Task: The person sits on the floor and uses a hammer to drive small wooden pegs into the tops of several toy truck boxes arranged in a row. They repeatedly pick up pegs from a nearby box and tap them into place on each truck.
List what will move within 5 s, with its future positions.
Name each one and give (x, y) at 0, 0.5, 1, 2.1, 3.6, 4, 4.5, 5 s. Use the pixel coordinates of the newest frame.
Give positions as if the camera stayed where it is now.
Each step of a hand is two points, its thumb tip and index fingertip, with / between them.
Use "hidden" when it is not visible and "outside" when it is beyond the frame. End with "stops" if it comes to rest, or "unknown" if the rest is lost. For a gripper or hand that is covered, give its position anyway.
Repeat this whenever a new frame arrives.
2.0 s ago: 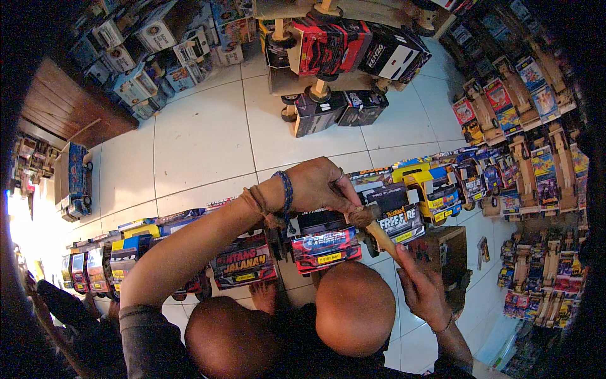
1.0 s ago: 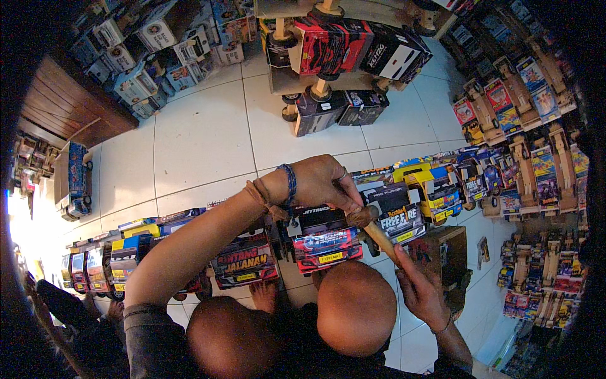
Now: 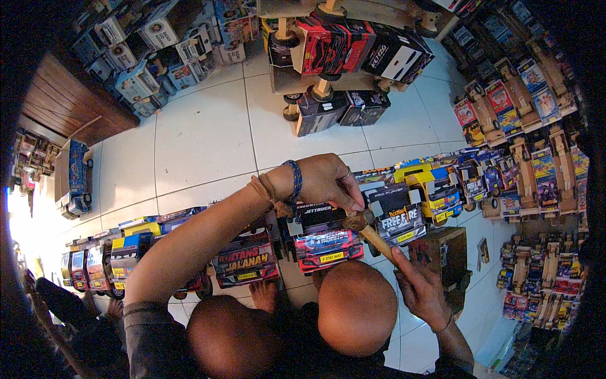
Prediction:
wooden-handled hammer: (378, 242) (373, 244) (393, 243) (381, 242) (394, 228) (408, 249) (458, 266) (432, 279)
left hand: (355, 210)/(355, 206) (359, 213)/(356, 207) (359, 213)/(356, 206) (358, 214)/(356, 208) (357, 204)/(357, 198) (310, 241)/(309, 187) (293, 242)/(296, 214) (295, 219)/(297, 208)
right hand: (401, 280)/(395, 251) (402, 279)/(397, 251) (409, 278)/(409, 252) (407, 282)/(399, 255) (386, 269)/(414, 233) (382, 270)/(394, 261) (429, 270)/(427, 273) (432, 291)/(439, 282)

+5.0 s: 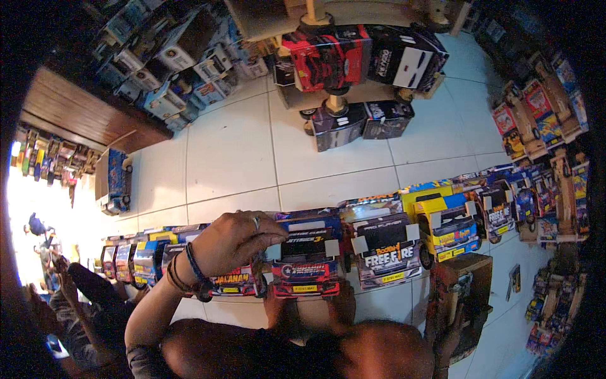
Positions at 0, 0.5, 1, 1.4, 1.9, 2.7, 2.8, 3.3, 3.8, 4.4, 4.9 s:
wooden-handled hammer: (453, 308) (426, 315) (392, 322) (447, 353) (441, 352) (446, 349) (445, 347) (435, 350) (436, 350) (439, 350) (444, 352)
left hand: (277, 246)/(283, 235) (271, 242)/(278, 230) (366, 330)/(378, 323) (417, 303)/(421, 300) (402, 293)/(407, 291) (413, 313)/(418, 305) (418, 311)/(422, 303) (396, 301)/(395, 300) (398, 306)/(399, 306) (407, 301)/(414, 297) (400, 301)/(402, 301)
right hand: (450, 321)/(459, 312) (441, 320)/(451, 311) (386, 341)/(398, 331) (426, 358)/(436, 354) (426, 355)/(426, 352) (429, 353)/(429, 351) (427, 352)/(428, 349) (418, 354)/(417, 351) (420, 353)/(420, 350) (423, 354)/(425, 349) (428, 354)/(429, 351)

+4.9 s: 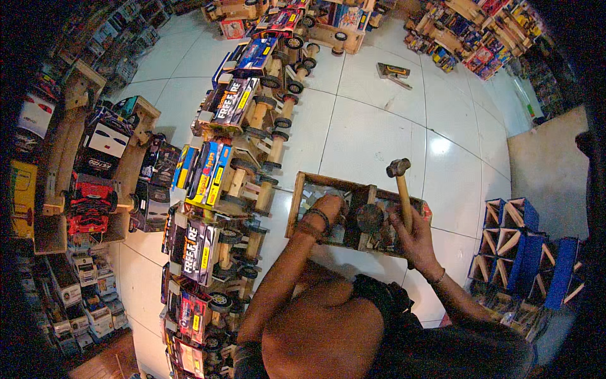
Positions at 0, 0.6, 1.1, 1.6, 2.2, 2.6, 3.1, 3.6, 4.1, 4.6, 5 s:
wooden-handled hammer: (404, 196) (402, 198) (411, 190) (273, 200) (123, 342) (121, 341) (152, 338) (208, 371) (172, 334) (156, 332) (162, 298)
small flat wooden peg: hidden hidden (341, 209) (183, 253) (131, 355) (140, 369) (157, 362) (160, 361) (151, 361) (150, 358) (182, 359)
left hand: (338, 213)/(341, 211) (341, 198)/(338, 195) (343, 210)/(340, 203) (185, 271)/(185, 230) (131, 364)/(120, 337) (139, 376)/(131, 355) (152, 367)/(152, 349) (158, 366)/(158, 350) (149, 364)/(146, 353) (153, 368)/(151, 358) (178, 359)/(177, 354)
right hand: (393, 217)/(394, 212) (393, 219)/(395, 210) (398, 210)/(398, 207) (249, 262)/(241, 240) (143, 359)/(137, 352) (145, 362)/(141, 356) (169, 361)/(160, 351) (190, 360)/(177, 360) (181, 347)/(163, 341) (171, 351)/(166, 342) (179, 322)/(177, 300)

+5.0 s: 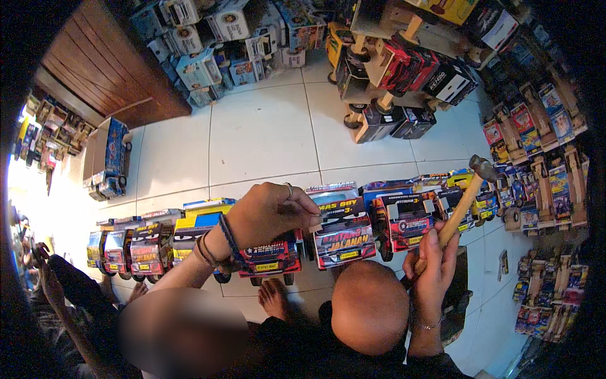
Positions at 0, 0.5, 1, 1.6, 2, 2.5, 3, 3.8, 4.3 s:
wooden-handled hammer: (459, 212) (457, 207) (428, 205) (427, 212) (411, 226) (390, 233) (388, 235) (394, 244) (401, 239)
right hand: (435, 229)/(436, 217) (430, 240)/(433, 217) (426, 245)/(431, 224) (425, 256)/(428, 237) (419, 262)/(424, 237) (418, 268)/(409, 240) (419, 269)/(406, 242) (419, 273)/(405, 252) (415, 274)/(404, 247)

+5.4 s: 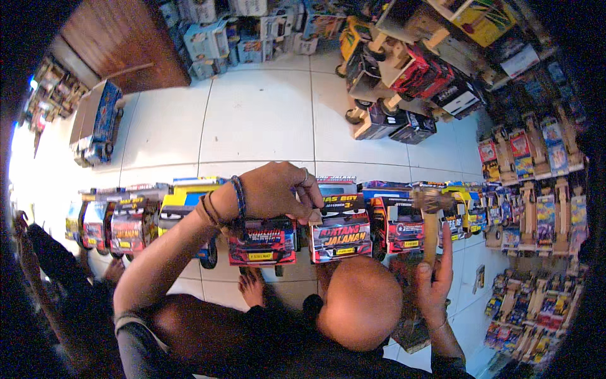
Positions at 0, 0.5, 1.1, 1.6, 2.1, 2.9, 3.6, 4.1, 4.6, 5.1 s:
wooden-handled hammer: (431, 233) (477, 292) (461, 330) (433, 327) (434, 326) (435, 326) (480, 312) (533, 237) (466, 183) (411, 174)
small flat wooden peg: hidden hidden hidden hidden hidden hidden (463, 313) (497, 246) (420, 208) (382, 215)
left hand: (317, 218)/(312, 206) (314, 202)/(308, 194) (433, 299)/(432, 296) (401, 318)/(402, 318) (387, 314)/(386, 314) (385, 317)/(386, 315) (448, 315)/(456, 316) (490, 264)/(501, 263) (387, 228)/(396, 221) (377, 217)/(384, 197)
right hand: (421, 262)/(446, 229) (449, 302)/(450, 295) (449, 331)/(450, 330) (427, 332)/(424, 331) (428, 331)/(424, 329) (429, 331)/(424, 329) (468, 321)/(464, 314) (509, 251)/(496, 242) (435, 210)/(419, 208) (391, 215)/(380, 221)

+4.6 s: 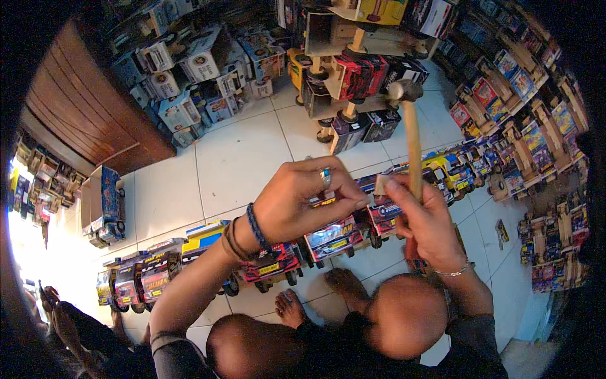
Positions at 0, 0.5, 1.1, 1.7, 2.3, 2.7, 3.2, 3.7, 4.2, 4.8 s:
wooden-handled hammer: (413, 147) (369, 162) (409, 192) (415, 212) (411, 222) (410, 214) (389, 226) (389, 225) (395, 231) (388, 231)
small flat wooden peg: (382, 185) (356, 204) (346, 210) (346, 216) stops
left hand: (353, 208)/(357, 200) (349, 205)/(352, 189) (347, 207)/(346, 202) (346, 217)/(345, 209) (351, 213)/(348, 209) stops
right hand: (393, 180)/(384, 186) (364, 201)/(360, 210) (399, 230)/(397, 231) (404, 246)/(401, 245) (407, 257)/(402, 253) (416, 249)/(412, 232) (411, 255)/(404, 228) (413, 254)/(404, 224) (412, 258)/(399, 233) (413, 258)/(399, 230)

